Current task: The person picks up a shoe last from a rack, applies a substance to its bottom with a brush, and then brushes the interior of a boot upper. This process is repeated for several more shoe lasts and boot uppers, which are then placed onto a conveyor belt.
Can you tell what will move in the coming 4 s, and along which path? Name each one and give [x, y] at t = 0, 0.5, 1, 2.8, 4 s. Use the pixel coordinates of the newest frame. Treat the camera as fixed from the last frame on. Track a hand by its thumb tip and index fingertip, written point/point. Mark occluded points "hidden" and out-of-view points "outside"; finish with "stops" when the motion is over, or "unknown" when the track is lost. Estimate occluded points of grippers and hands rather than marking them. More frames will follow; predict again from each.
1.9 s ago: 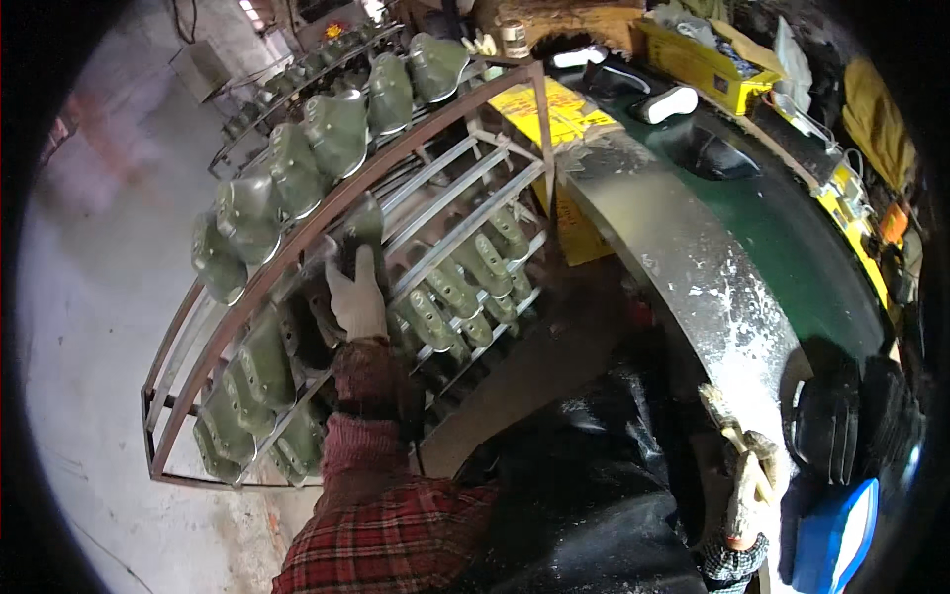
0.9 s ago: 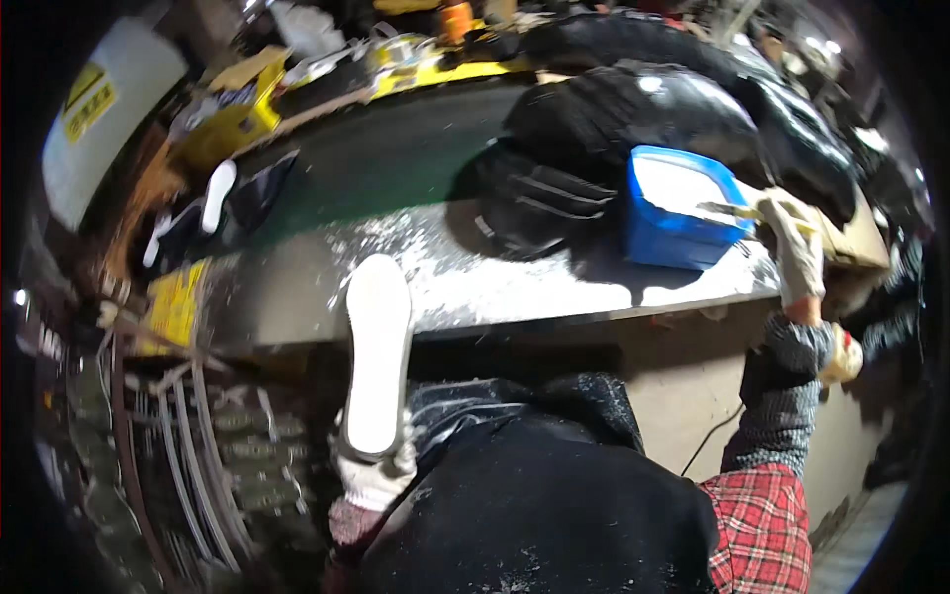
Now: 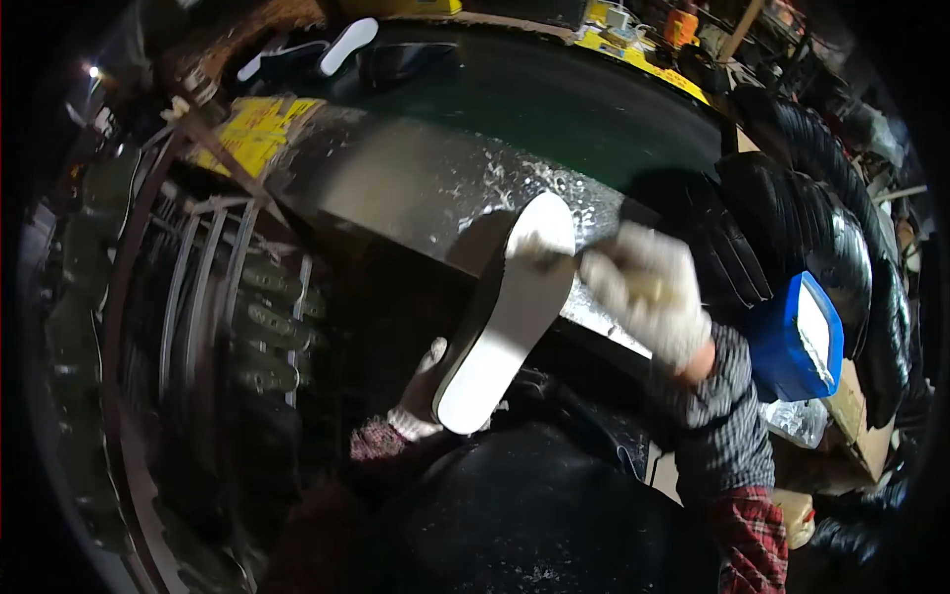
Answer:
wooden-handled glue brush: [591, 270] [544, 429] [638, 245] [827, 378] [621, 370]
green shoe last with white sole: [505, 312] [504, 304] [497, 320] [394, 48] [394, 48]
black boot upper: [707, 249] [707, 249] [707, 249] [403, 284] [496, 246]
left hand: [429, 335]/[494, 347] [435, 330]/[497, 344] [421, 337]/[484, 352] [358, 333]/[364, 307] [458, 288]/[467, 256]
right hand: [584, 275]/[583, 279] [589, 439]/[574, 411] [646, 272]/[642, 252] [839, 380]/[835, 375] [642, 398]/[624, 373]

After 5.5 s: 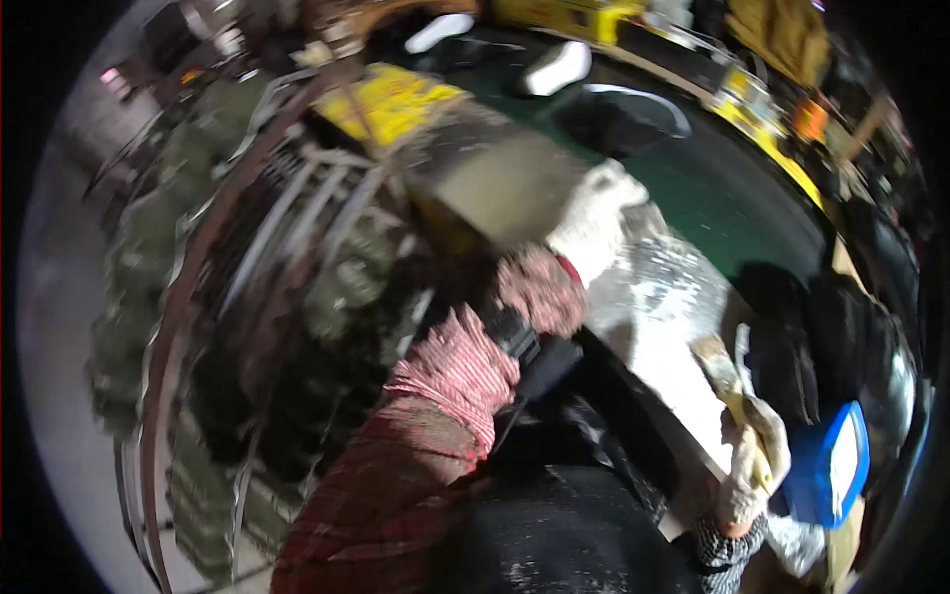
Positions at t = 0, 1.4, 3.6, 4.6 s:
wooden-handled glue brush: [735, 394] [850, 506] [638, 430] [816, 522]
green shoe last with white sole: hidden [629, 350] [583, 356] [690, 117]
left hand: [607, 182]/[612, 179] [524, 316]/[573, 336] [495, 354]/[550, 378] [759, 325]/[746, 346]
right hand: [741, 427]/[748, 403] [858, 498]/[854, 500] [679, 447]/[681, 429] [811, 561]/[820, 543]

